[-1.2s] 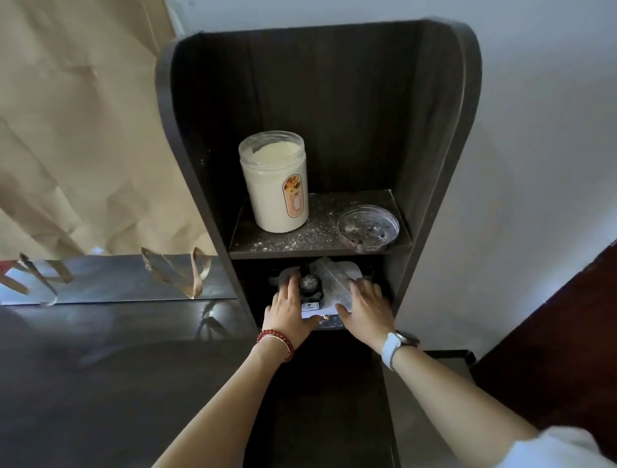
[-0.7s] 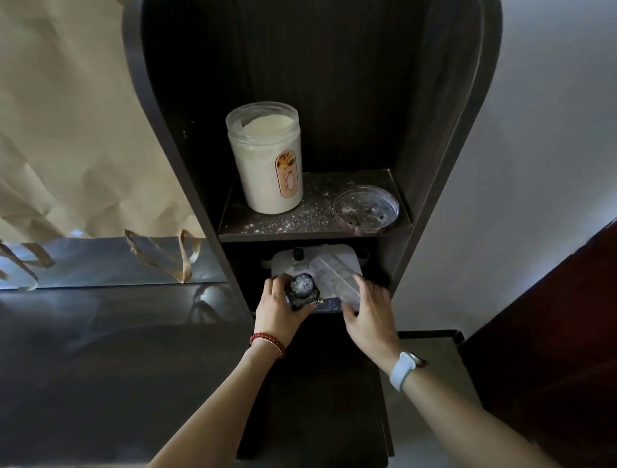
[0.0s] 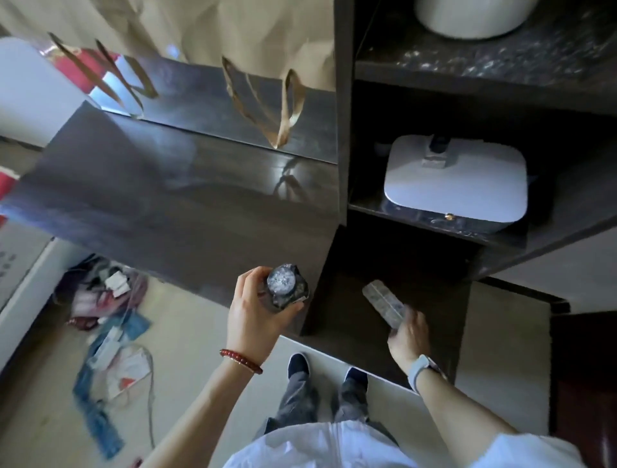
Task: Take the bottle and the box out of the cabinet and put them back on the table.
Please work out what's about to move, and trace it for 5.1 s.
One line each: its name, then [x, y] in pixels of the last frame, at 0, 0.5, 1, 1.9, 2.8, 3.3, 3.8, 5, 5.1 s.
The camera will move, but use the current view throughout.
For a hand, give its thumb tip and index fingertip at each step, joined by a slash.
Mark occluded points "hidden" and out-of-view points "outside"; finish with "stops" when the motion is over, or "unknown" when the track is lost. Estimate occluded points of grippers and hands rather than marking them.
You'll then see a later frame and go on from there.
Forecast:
dark ink bottle with round cap: [285, 286] [298, 265] [287, 234] [84, 211] [62, 137] [91, 111] stops
small square glass bottle with black cap: [436, 151] [436, 151] [430, 156] [187, 216] [141, 159] [152, 156] [204, 194] [340, 172] [336, 168]
left hand: [300, 303]/[273, 272] [315, 281]/[288, 252] [307, 251]/[274, 221] [95, 218]/[71, 198] [70, 133]/[51, 133] [96, 111]/[75, 108] [143, 146]/[152, 140] [262, 208]/[269, 182] [262, 207]/[270, 182]
right hand: [396, 335]/[405, 309] [394, 259]/[395, 242] [420, 161]/[444, 144] [171, 223]/[175, 197] [125, 161]/[126, 142] [132, 153]/[139, 135] [183, 189]/[196, 171] [325, 183]/[335, 150] [311, 182]/[321, 158]

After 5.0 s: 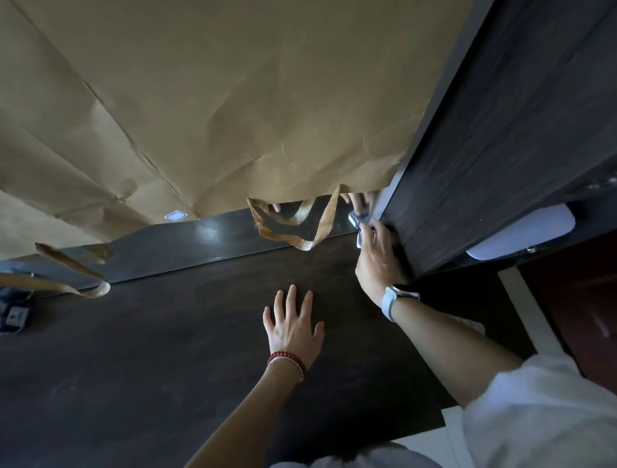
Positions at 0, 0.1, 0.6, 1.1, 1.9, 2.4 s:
box with white lid: [523, 234] [523, 234] [523, 234] [512, 216] [420, 385] [215, 378]
left hand: [321, 316]/[308, 285] [322, 316]/[311, 285] [443, 332]/[443, 306] [513, 251]/[442, 237] [403, 436]/[352, 389] [201, 421]/[170, 397]
right hand: [370, 258]/[364, 225] [364, 268]/[363, 240] [520, 326]/[528, 298] [542, 220]/[569, 201] [453, 418]/[471, 384] [253, 403]/[263, 369]

